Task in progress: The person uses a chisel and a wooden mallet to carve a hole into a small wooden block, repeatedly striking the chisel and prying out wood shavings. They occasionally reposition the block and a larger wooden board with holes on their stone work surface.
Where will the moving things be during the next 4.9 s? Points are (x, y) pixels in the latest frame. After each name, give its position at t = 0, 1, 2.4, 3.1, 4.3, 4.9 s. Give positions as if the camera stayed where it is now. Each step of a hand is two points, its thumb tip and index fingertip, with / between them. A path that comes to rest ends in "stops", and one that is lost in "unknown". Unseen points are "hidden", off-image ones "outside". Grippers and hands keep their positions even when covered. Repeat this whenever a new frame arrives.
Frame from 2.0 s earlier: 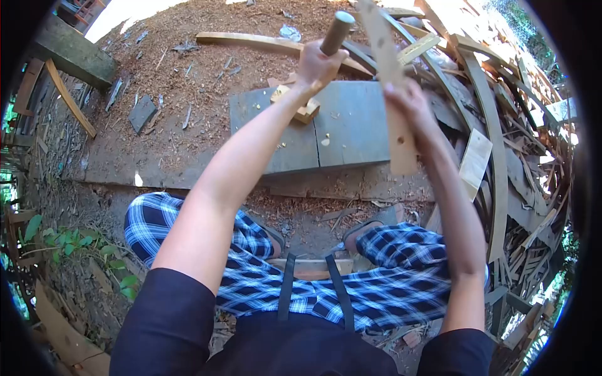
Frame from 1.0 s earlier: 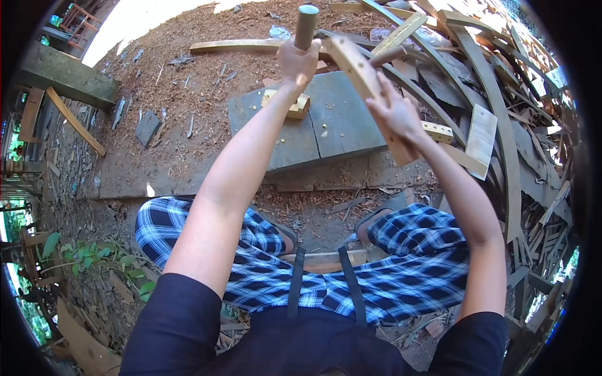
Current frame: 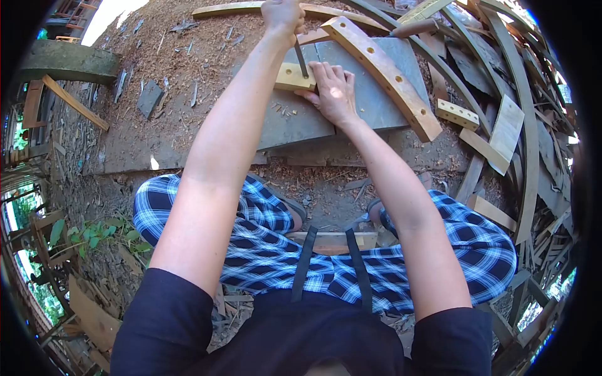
wooden-handled chisel: (298, 49) (219, 51) (328, 15) (314, 54) (305, 54) (295, 21)
small drilled wooden block: (294, 78) (296, 73) (319, 86) (318, 76) (315, 76) (319, 83)
left hand: outside/(294, 6) (212, 33)/(219, 43) (344, 3)/(335, 13) outside outside outside/(314, 2)
right hand: (299, 92)/(310, 65) (304, 83)/(319, 61) (312, 90)/(327, 61) stops

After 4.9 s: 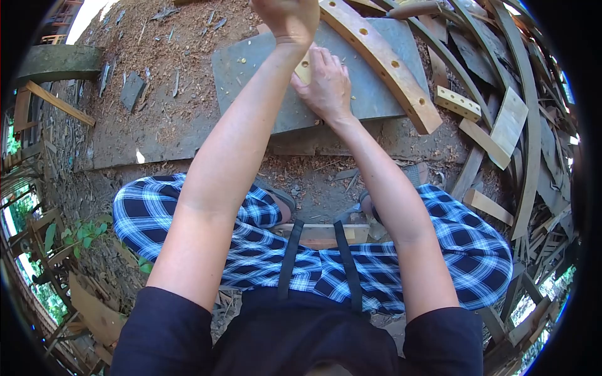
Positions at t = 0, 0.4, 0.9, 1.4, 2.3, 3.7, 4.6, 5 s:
wooden-handled chisel: (275, 1) outside outside outside outside outside outside outside
curved wooden board with holes: (386, 61) (376, 49) outside hidden (380, 50) stops
small drilled wooden block: (304, 68) (308, 68) (308, 68) (308, 68) (299, 63) (292, 72) (290, 50) (297, 54)
right hand: (296, 76)/(310, 45) (350, 49)/(381, 17) outside unknown

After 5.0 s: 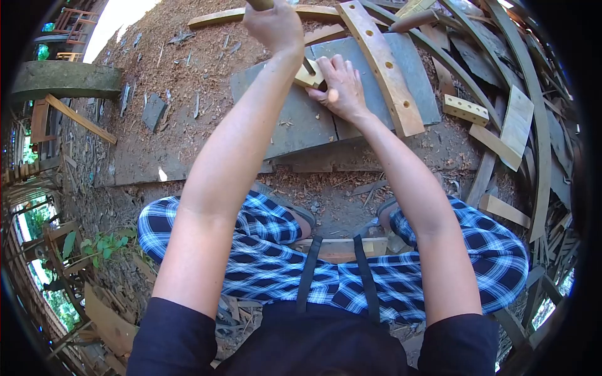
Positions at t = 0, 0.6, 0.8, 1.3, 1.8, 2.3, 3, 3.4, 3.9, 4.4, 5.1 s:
wooden-handled chisel: (265, 8) (267, 19) (274, 19) (274, 19) (273, 15) (262, 8) (276, 46) (239, 23) (265, 10) stops
curved wooden board with holes: (386, 66) (384, 63) (364, 5) outside (378, 55) (381, 69) stops
small drilled wooden block: (309, 75) (311, 79) (311, 79) (311, 79) (311, 79) (300, 71) (299, 69) (293, 74) (296, 79) stops
left hand: outside/(277, 2) (277, 2)/(279, 8) (282, 1)/(282, 6) (286, 5)/(290, 13) outside/(292, 12) outside/(281, 6) (277, 23)/(272, 28) outside/(242, 17) outside/(284, 16) outside/(281, 16) outside/(275, 17)
right hand: (312, 92)/(319, 65) (387, 87)/(402, 72) (380, 31)/(378, 13) unknown

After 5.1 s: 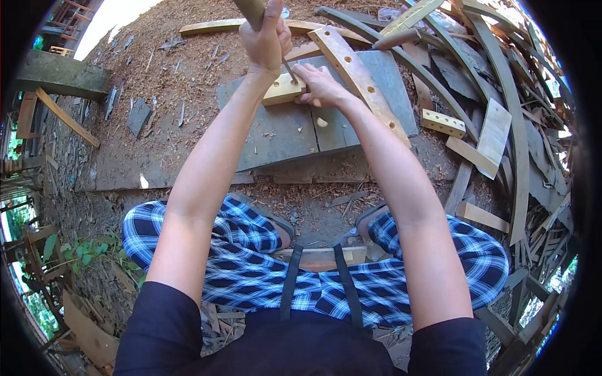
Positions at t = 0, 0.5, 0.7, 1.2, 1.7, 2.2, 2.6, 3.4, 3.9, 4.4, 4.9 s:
wooden-handled chisel: (259, 21) (268, 24) (297, 26) (301, 25) (297, 26) (280, 22) (253, 16) (255, 41) (201, 45) (224, 23) (250, 21)
curved wooden board with holes: (362, 83) (362, 83) (362, 83) (374, 52) (434, 39) (369, 73) (365, 86) stops
small drilled wooden block: (284, 90) (287, 89) (284, 89) (291, 93) (291, 93) (291, 93) (296, 83) (290, 96) (290, 85) (296, 92) (290, 92)
left hand: outside/(270, 32) (285, 3)/(277, 31) (325, 13)/(320, 30) (326, 16)/(318, 30) (323, 20)/(316, 34) (299, 5)/(297, 15) outside/(265, 7) (261, 13)/(254, 24) (208, 17)/(201, 35) outside/(226, 17) outside/(264, 17)
right hand: (300, 100)/(288, 74) (299, 100)/(289, 74) (304, 103)/(293, 73) (368, 71)/(384, 60) (381, 6)/outside (366, 91)/(381, 58) (273, 99)/(313, 73) (279, 110)/(303, 71) (301, 82)/(293, 84) (291, 108)/(308, 82) (291, 108)/(305, 78)

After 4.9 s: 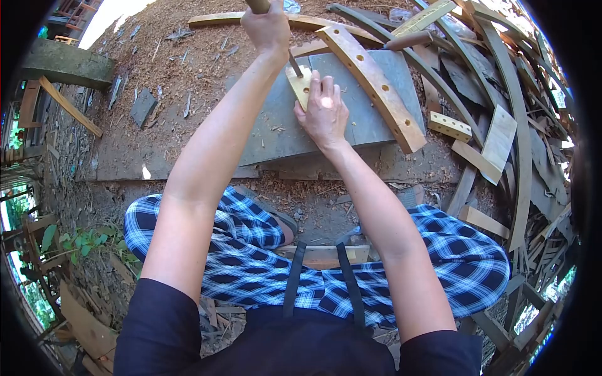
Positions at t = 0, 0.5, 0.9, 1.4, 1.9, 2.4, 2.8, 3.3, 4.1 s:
wooden-handled chisel: (264, 13) (258, 14) (214, 53) (195, 55) (205, 57) (228, 41) (254, 35) (262, 27) (269, 25)
small drilled wooden block: (301, 87) (305, 91) (292, 87) (299, 91) (312, 80) (307, 90) (300, 85) (299, 86) (302, 91)
left hand: outside/(280, 10) outside/(275, 9) (201, 35)/(211, 44) (187, 36)/(194, 45) (199, 36)/(204, 46) (227, 16)/(230, 29) (271, 12)/(269, 30) (280, 4)/(277, 19) (282, 3)/(283, 19)
right hand: (302, 104)/(317, 74) (332, 81)/(358, 61) (301, 96)/(316, 76) (301, 112)/(318, 91) (317, 102)/(336, 73) (302, 112)/(327, 88) (293, 109)/(314, 87) stops

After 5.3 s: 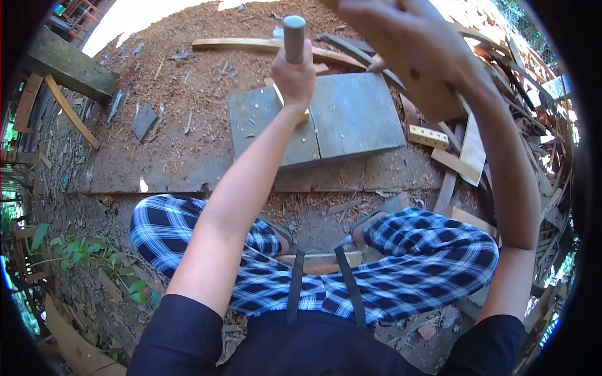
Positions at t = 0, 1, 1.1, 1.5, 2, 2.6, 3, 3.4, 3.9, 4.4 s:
wooden-handled chisel: (294, 55) (282, 56) (286, 58) (289, 61) (286, 54) (219, 82) (216, 58) (238, 47) (269, 89) (271, 92)
curved wooden board with holes: (409, 66) (367, 96) (361, 107) (353, 102) stops
small drilled wooden block: (297, 111) (297, 111) (297, 111) (297, 111) (295, 111) (289, 102) (281, 109) stops
left hand: (309, 44)/(305, 52) (302, 43)/(299, 56) (307, 46)/(303, 60) (315, 53)/(306, 66) (309, 44)/(300, 60) (210, 64)/(216, 73) (220, 39)/(221, 48) (245, 27)/(247, 37) (246, 25)/(246, 35) (244, 26)/(241, 39)
right hand: (347, 28)/(354, 0) (355, 98)/(372, 73) (349, 116)/(363, 96) (309, 107)/(290, 99) (306, 105)/(288, 90) (299, 105)/(291, 81) (280, 127)/(294, 99) stops

